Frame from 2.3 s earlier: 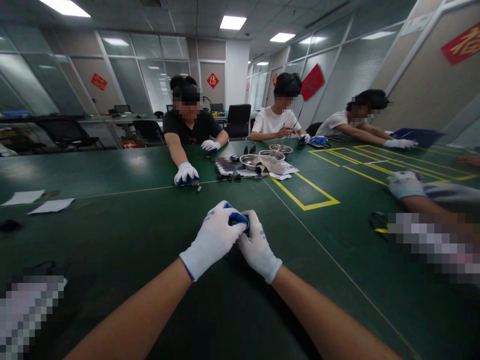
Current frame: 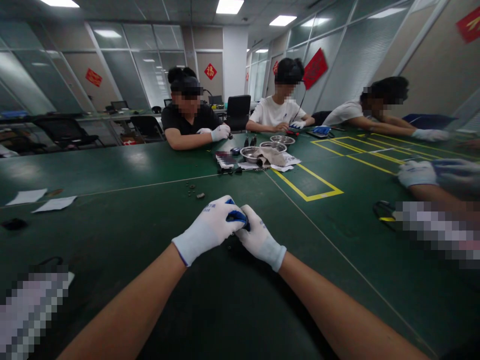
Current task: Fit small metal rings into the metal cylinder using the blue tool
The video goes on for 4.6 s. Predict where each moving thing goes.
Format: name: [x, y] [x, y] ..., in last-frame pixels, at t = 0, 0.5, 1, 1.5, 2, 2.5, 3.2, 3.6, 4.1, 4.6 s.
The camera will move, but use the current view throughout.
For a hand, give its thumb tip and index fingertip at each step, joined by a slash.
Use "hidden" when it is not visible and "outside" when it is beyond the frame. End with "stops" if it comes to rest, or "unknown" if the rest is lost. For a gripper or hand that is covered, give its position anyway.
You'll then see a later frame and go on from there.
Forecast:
black and silver metal cylinder: [245, 221] [245, 219] [247, 217] [247, 216] [247, 216] [247, 215] [243, 215] [241, 211] [252, 209] [256, 207]
left hand: [243, 221]/[245, 225] [242, 219]/[242, 220] [224, 208]/[228, 200] [229, 212]/[233, 209] [245, 217]/[246, 218] [245, 217]/[244, 215] [223, 200]/[223, 194] [243, 221]/[241, 207] [202, 181]/[187, 170] [228, 206]/[226, 195]
right hand: [236, 227]/[238, 224] [237, 226]/[238, 222] [238, 217]/[241, 217] [238, 217]/[240, 215] [238, 223]/[238, 218] [239, 223]/[238, 214] [237, 221]/[237, 211] [239, 221]/[245, 192] [246, 211]/[247, 201] [249, 209]/[252, 198]

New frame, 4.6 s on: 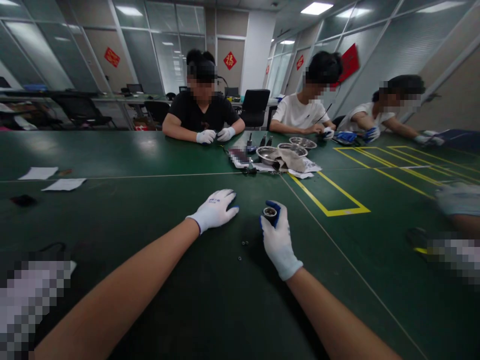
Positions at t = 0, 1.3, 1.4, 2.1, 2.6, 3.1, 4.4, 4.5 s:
black and silver metal cylinder: [270, 214] [210, 201] [209, 202] [212, 203] [216, 202] [207, 200] stops
small black cap: hidden [340, 207] [342, 209] [363, 222] stops
bunch of small metal rings: [205, 186] [205, 186] [205, 186] [205, 186] [205, 186] hidden [234, 235] [236, 236]
left hand: [238, 207]/[236, 195] [216, 200]/[215, 199] [217, 200]/[216, 199] [219, 202]/[219, 200] [223, 201]/[222, 200] [213, 198]/[212, 197] stops
right hand: [261, 215]/[266, 204] [328, 205]/[330, 206] [335, 208]/[340, 208] [243, 230]/[243, 211] [303, 208]/[317, 197] [224, 228]/[220, 212] [242, 255]/[238, 220] [241, 257]/[238, 222]

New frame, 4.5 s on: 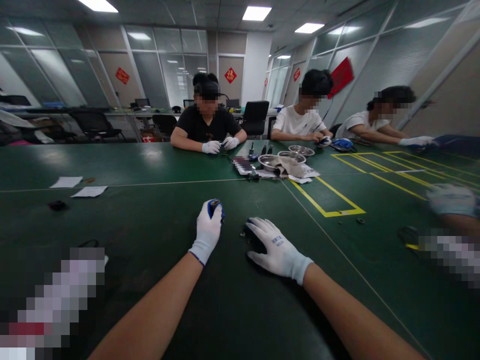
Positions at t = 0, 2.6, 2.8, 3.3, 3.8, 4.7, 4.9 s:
black and silver metal cylinder: [214, 206] hidden [224, 210] [216, 206] [217, 213] stops
right hand: [248, 255]/[244, 224] [264, 254]/[242, 218] [271, 216]/[253, 212] [273, 211]/[255, 213] [272, 211]/[253, 215] [263, 216]/[250, 220] [261, 216]/[251, 221]

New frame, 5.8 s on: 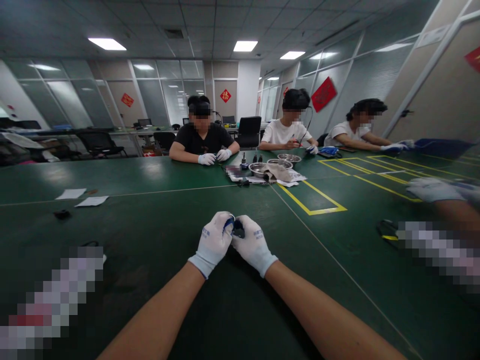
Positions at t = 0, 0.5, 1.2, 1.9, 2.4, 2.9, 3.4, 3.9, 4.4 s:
black and silver metal cylinder: [232, 224] [233, 226] [240, 229] [239, 228] [237, 225] [232, 222] stops
left hand: [230, 224]/[235, 219] [237, 229]/[237, 219] [249, 241]/[248, 231] [248, 238]/[247, 230] [245, 234]/[243, 225] [239, 230]/[238, 222] [238, 229]/[234, 217] [238, 228]/[236, 222] [237, 229]/[236, 223]
right hand: [231, 233]/[231, 227] [234, 236]/[230, 232] [244, 240]/[241, 232] [245, 240]/[242, 232] [245, 234]/[242, 230] [241, 232]/[235, 228] stops

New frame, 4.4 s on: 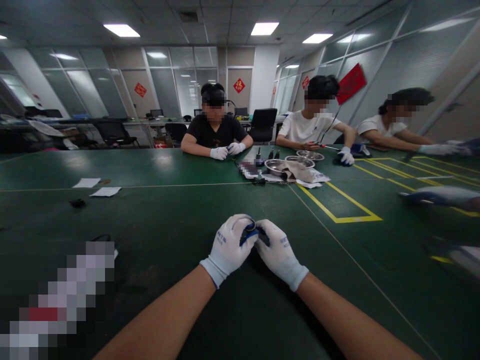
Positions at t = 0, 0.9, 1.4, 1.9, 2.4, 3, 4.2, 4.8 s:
black and silver metal cylinder: [251, 228] [250, 227] [245, 219] [224, 196] [226, 190] [225, 180] hidden hidden
black and silver metal cylinder: hidden hidden [326, 204] [326, 204] [328, 205] [271, 214] [276, 213] [272, 213]
left hand: [254, 233]/[253, 226] [254, 233]/[253, 226] [246, 225]/[241, 209] [219, 204]/[226, 195] [219, 199]/[221, 188] [236, 221]/[237, 207] [235, 216]/[234, 206] [234, 208]/[231, 204]
right hand: [254, 234]/[250, 233] [256, 236]/[253, 233] [255, 229]/[255, 225] [317, 206]/[327, 198] [322, 209]/[327, 202] [277, 219]/[268, 209] [275, 207]/[276, 202] [271, 208]/[271, 205]

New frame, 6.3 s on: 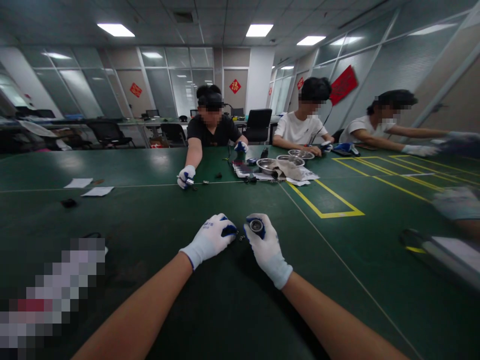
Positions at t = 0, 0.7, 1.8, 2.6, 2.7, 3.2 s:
black and silver metal cylinder: [257, 227] [253, 232] [251, 236] [253, 232] stops
left hand: [233, 236]/[234, 234] [249, 233]/[253, 233] [248, 236]/[247, 238] [241, 218]/[245, 212] [242, 220]/[248, 212] [246, 229]/[251, 224]
right hand: [246, 224]/[248, 221] [242, 236]/[245, 233] [238, 237]/[244, 237] [243, 233]/[246, 232] stops

